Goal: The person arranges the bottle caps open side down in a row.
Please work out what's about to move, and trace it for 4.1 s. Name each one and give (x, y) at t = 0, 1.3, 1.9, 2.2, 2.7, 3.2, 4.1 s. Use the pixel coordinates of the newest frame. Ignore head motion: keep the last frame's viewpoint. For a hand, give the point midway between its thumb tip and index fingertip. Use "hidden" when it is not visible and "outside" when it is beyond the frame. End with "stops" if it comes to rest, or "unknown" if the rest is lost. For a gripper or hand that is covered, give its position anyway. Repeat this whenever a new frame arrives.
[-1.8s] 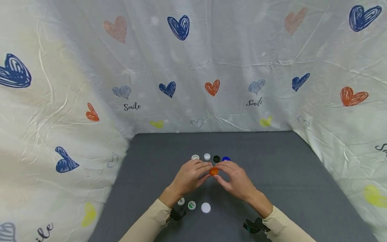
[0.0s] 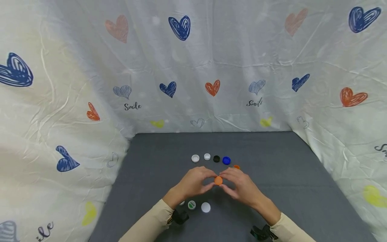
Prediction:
orange bottle cap: (218, 180) (221, 207) stops
left hand: (215, 182) (216, 208) (221, 178) (227, 173) (230, 173) stops
right hand: (218, 183) (220, 209) (233, 180) (238, 171) (239, 168) (239, 169) (236, 170)

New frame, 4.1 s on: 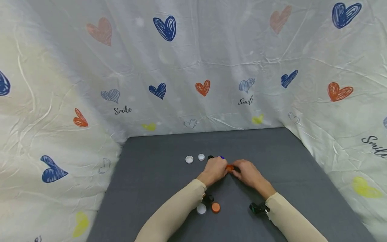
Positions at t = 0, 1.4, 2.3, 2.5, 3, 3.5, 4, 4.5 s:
orange bottle cap: (230, 168) (209, 168) (204, 176) (205, 175) (206, 175) (202, 172) (203, 176) (212, 178)
left hand: (224, 170) (207, 169) (201, 177) (201, 176) (202, 177) (199, 173) (200, 176) (210, 179)
right hand: (230, 169) (209, 169) (204, 177) (205, 177) (206, 176) (207, 175) (205, 178) (213, 180)

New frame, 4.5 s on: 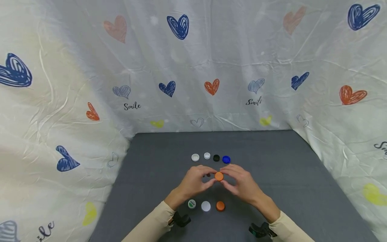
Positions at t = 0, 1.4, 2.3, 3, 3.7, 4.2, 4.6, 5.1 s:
orange bottle cap: (219, 176) (235, 199) stops
left hand: (216, 178) (230, 200) (209, 170) (192, 160) (190, 156) (190, 158) stops
right hand: (219, 178) (234, 201) (224, 174) (206, 160) (198, 156) (197, 159) stops

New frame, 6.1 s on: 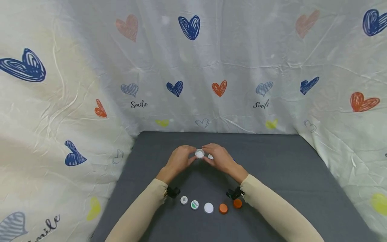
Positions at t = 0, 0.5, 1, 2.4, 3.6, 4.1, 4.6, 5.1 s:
large white bottle cap: (200, 154) (203, 161) (203, 169) (204, 169) (203, 168) (196, 168) (187, 175) (185, 180)
left hand: (195, 154) (198, 162) (199, 170) (199, 169) (198, 169) (192, 169) (184, 176) (182, 181)
right hand: (200, 154) (204, 162) (203, 170) (205, 169) (203, 169) (196, 170) (187, 177) (186, 183)

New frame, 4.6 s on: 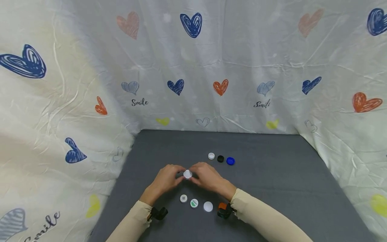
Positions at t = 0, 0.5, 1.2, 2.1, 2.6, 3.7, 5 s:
left hand: (184, 175) (182, 180) (182, 174) (202, 158) (207, 155) (209, 156) (206, 158)
right hand: (188, 176) (186, 182) (190, 176) (212, 158) (214, 155) (213, 157) (209, 158)

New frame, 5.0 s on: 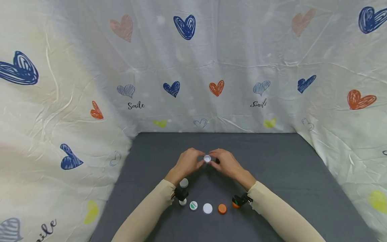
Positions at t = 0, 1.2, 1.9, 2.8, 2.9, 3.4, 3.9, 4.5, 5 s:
small white bottle cap: (207, 159) (207, 171) (207, 171) (207, 171) (206, 171) (207, 171) (198, 175) (195, 182) (195, 183)
left hand: (204, 159) (204, 173) (203, 172) (203, 173) (204, 172) (201, 172) (196, 176) (192, 183) (192, 185)
right hand: (207, 159) (207, 173) (206, 172) (208, 172) (207, 173) (207, 172) (198, 178) (195, 185) (195, 186)

